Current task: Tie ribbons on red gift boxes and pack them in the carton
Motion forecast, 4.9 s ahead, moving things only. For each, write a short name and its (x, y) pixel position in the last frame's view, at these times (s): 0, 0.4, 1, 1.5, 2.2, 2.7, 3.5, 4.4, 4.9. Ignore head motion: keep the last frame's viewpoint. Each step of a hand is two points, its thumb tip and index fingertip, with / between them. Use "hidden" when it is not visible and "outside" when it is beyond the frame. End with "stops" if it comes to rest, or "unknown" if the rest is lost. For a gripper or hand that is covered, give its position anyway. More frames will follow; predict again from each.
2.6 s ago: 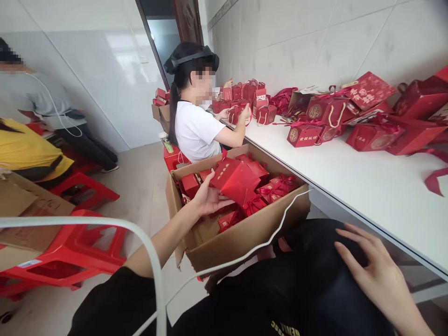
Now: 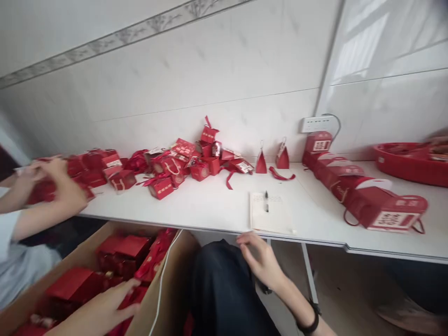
black and clear pen: (267, 202) (267, 201) (264, 185) (273, 189) (273, 188) (276, 188) (281, 195) (276, 195) (276, 195)
left hand: (146, 298)/(149, 287) (248, 216)/(248, 212) (250, 199)/(257, 196) (249, 200)/(255, 198) (250, 202)/(258, 199) (251, 202)/(259, 199) (241, 187)/(245, 188) (201, 178)/(189, 174) (203, 172)/(192, 169)
right hand: (243, 243)/(237, 245) (267, 197)/(269, 194) (264, 189)/(265, 186) (258, 190)/(264, 194) (259, 197)/(264, 200) (260, 196)/(267, 199) (281, 184)/(273, 184) (281, 188)/(279, 190) (280, 188)/(277, 192)

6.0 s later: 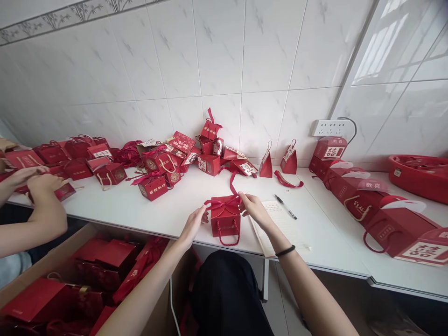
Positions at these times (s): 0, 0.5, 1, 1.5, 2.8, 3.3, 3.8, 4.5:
red gift box with gold emblem and ribbon bow: (225, 217) (226, 226) (229, 229) (230, 228) (228, 229) (227, 235) (230, 237) (236, 238)
left hand: (205, 206)/(208, 216) (209, 217)/(206, 224) (195, 221)/(192, 225) (157, 206)/(155, 207) (225, 217)/(231, 209) (227, 224)/(212, 225) (221, 229)/(213, 231) (221, 227)/(214, 237)
right hand: (235, 191)/(239, 204) (245, 207)/(245, 220) (269, 211)/(272, 221) (304, 198)/(304, 204) (235, 232)/(253, 245) (243, 223)/(248, 231) (249, 223)/(260, 233) (255, 228)/(262, 236)

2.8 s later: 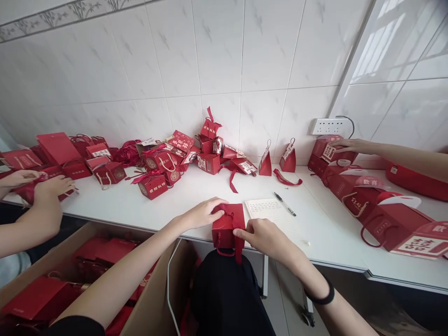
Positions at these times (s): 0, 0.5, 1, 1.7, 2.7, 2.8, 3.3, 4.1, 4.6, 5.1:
red gift box with gold emblem and ribbon bow: (228, 226) (228, 231) (231, 232) (237, 233) stops
left hand: (225, 213)/(232, 206) (227, 220)/(212, 221) (222, 225)/(214, 227) (222, 223)/(215, 233) (226, 214)/(220, 218) (226, 215)/(220, 219) (223, 211)/(220, 217) (236, 202)/(236, 201) (230, 218)/(235, 217) (232, 211)/(236, 216)
right hand: (235, 228)/(253, 241) (243, 219)/(248, 227) (249, 219)/(260, 229) (256, 223)/(262, 232) (236, 213)/(231, 216) (238, 212)/(231, 215) (236, 213)/(237, 210) (235, 213)/(241, 208) (237, 211)/(239, 211) (239, 210)/(239, 212)

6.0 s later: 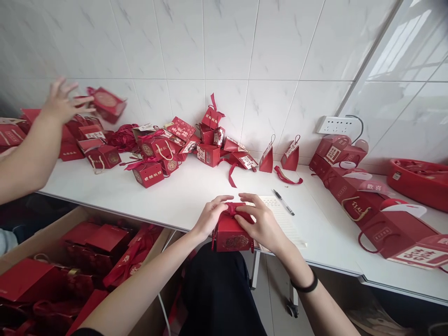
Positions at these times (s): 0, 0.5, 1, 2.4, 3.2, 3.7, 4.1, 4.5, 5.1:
left hand: (228, 205)/(235, 199) (222, 204)/(228, 215) (222, 208)/(222, 211) (228, 207)/(217, 219) (228, 208)/(218, 218) (228, 204)/(217, 216) (228, 214)/(221, 204) (227, 204)/(228, 197) (234, 203)/(231, 199)
right hand: (238, 214)/(233, 212) (245, 211)/(236, 215) (256, 210)/(250, 208) (246, 209)/(254, 220) (253, 211)/(259, 223) (256, 214)/(264, 227) (238, 232)/(241, 246) (248, 234)/(249, 246) (226, 242)/(226, 261)

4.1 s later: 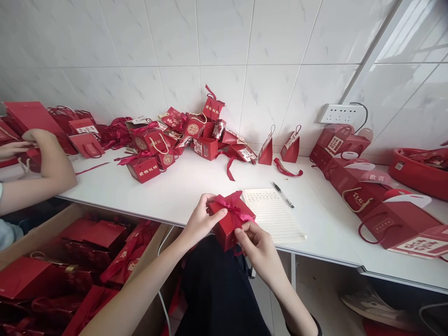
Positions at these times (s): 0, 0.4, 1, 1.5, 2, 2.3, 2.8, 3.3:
left hand: (225, 208)/(218, 199) (224, 198)/(226, 191) (231, 197)/(228, 193) (240, 199)/(244, 199) (221, 201)/(207, 215) (219, 202)/(210, 217) (217, 202)/(217, 209) (216, 203)/(217, 208)
right hand: (235, 228)/(239, 241) (245, 229)/(246, 240) (223, 237)/(223, 256) (229, 245)/(227, 262) (248, 192)/(260, 215) (242, 199)/(253, 214) (250, 206)/(255, 224) (254, 206)/(258, 223)

